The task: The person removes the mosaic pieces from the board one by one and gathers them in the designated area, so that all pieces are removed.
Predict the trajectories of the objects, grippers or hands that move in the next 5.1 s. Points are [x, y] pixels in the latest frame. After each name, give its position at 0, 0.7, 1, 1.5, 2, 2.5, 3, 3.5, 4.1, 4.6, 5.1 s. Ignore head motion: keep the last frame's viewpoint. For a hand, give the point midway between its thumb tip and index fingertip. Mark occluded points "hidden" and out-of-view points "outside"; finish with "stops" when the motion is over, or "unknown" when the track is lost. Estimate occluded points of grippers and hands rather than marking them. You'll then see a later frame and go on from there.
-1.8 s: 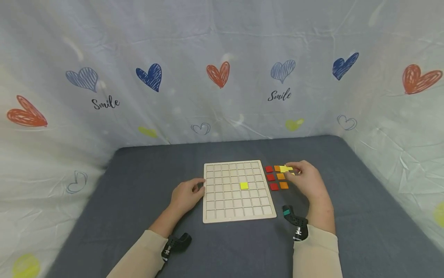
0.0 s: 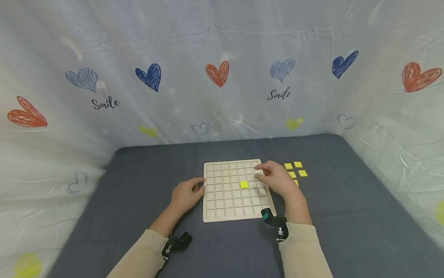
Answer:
bright yellow square tile: [244, 185] [244, 185] [243, 184] [238, 187] [244, 182] [271, 168] [304, 174] [307, 184] [309, 188] stops
right hand: [254, 172] [245, 186] [243, 185] [240, 189] [245, 184] [274, 170] [305, 176] [310, 186] [312, 184] [297, 169] [291, 167]

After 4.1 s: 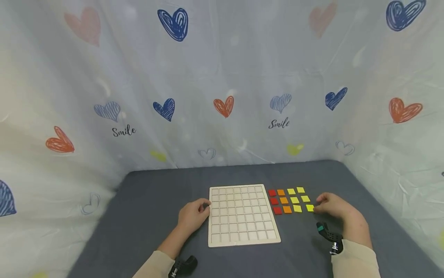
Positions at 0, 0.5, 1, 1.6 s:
right hand: [314, 206] [298, 190] [292, 189] [289, 189]

